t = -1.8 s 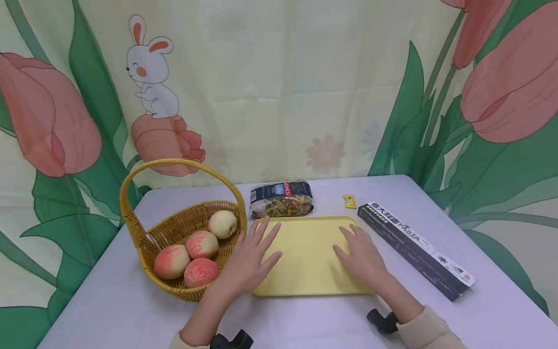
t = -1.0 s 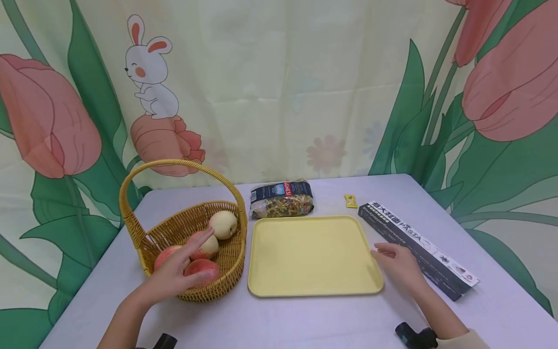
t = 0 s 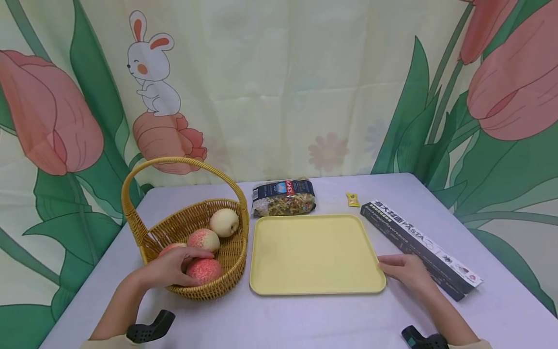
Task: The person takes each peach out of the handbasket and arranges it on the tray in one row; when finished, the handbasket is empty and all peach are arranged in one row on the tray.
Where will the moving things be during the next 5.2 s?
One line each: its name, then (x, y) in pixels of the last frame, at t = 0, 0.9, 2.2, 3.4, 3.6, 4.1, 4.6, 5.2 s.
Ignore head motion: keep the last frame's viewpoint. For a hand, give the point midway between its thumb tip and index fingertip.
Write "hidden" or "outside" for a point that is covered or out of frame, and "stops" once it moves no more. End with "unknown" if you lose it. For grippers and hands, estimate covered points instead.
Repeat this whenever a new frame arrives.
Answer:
pink peach: (204, 271) (205, 272) (218, 247) (285, 253) (289, 263) (290, 266) (292, 265) (298, 263)
left hand: (210, 272) (211, 272) (222, 247) (289, 252) (294, 261) (297, 266) (298, 263) (299, 261)

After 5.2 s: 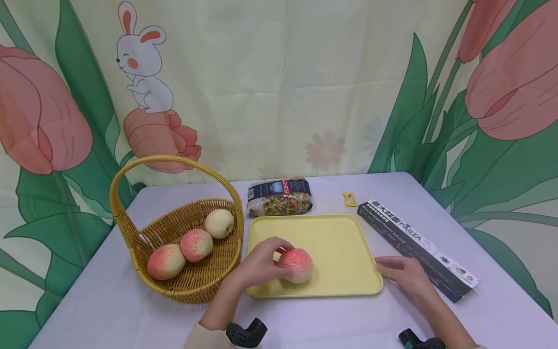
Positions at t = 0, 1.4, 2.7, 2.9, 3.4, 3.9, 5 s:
pink peach: (295, 266) (328, 257) (355, 247) stops
left hand: (296, 263) (330, 255) (358, 244) (360, 242) (362, 241) (345, 234) (243, 215)

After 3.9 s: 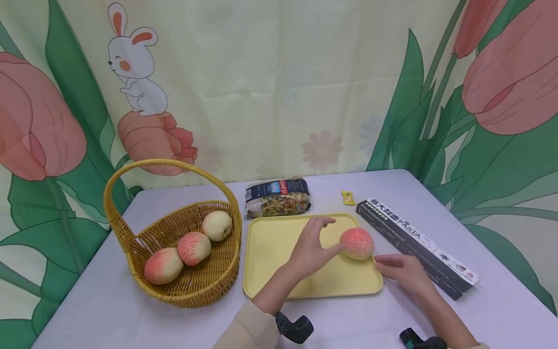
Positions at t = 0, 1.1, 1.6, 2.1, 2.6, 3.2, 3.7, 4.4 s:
left hand: (344, 233) (239, 217) (217, 216) (204, 222) (200, 233) (204, 244) (202, 249) (204, 250)

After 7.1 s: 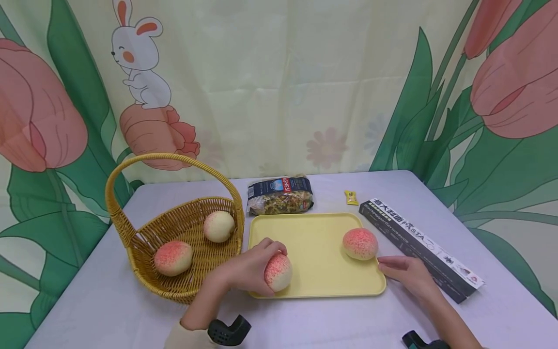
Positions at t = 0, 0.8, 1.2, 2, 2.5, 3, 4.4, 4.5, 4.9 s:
pink and cream peach: (276, 272) (274, 270) (275, 272) (282, 270) (289, 267) (301, 260) (327, 249) stops
left hand: (283, 276) (282, 271) (282, 273) (289, 272) (298, 268) (310, 262) (337, 250) stops

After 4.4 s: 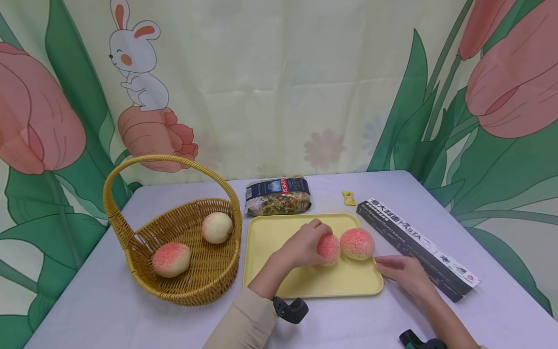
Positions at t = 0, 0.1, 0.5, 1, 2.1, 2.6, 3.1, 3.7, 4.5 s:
pink and cream peach: (171, 259) (171, 259) (171, 259) (171, 259) (171, 259) (171, 259) (172, 258) (174, 257) (194, 247)
left hand: (334, 250) (334, 250) (332, 247) (285, 247) (206, 244) (185, 248) (180, 254) (183, 257) (205, 248)

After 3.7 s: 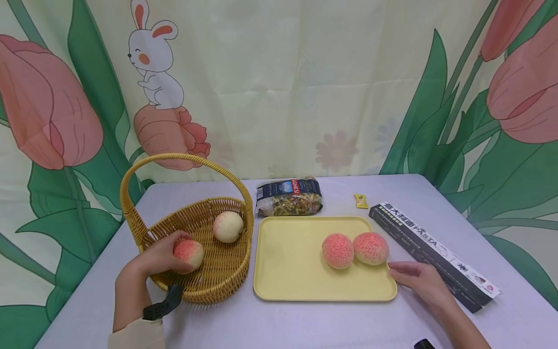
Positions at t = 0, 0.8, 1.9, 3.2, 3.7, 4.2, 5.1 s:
pink and cream peach: (187, 255) (206, 246) (254, 259) (280, 277) (282, 277) (287, 276) (295, 261)
left hand: (195, 255) (216, 248) (263, 263) (288, 281) (291, 281) (296, 279) (304, 262)

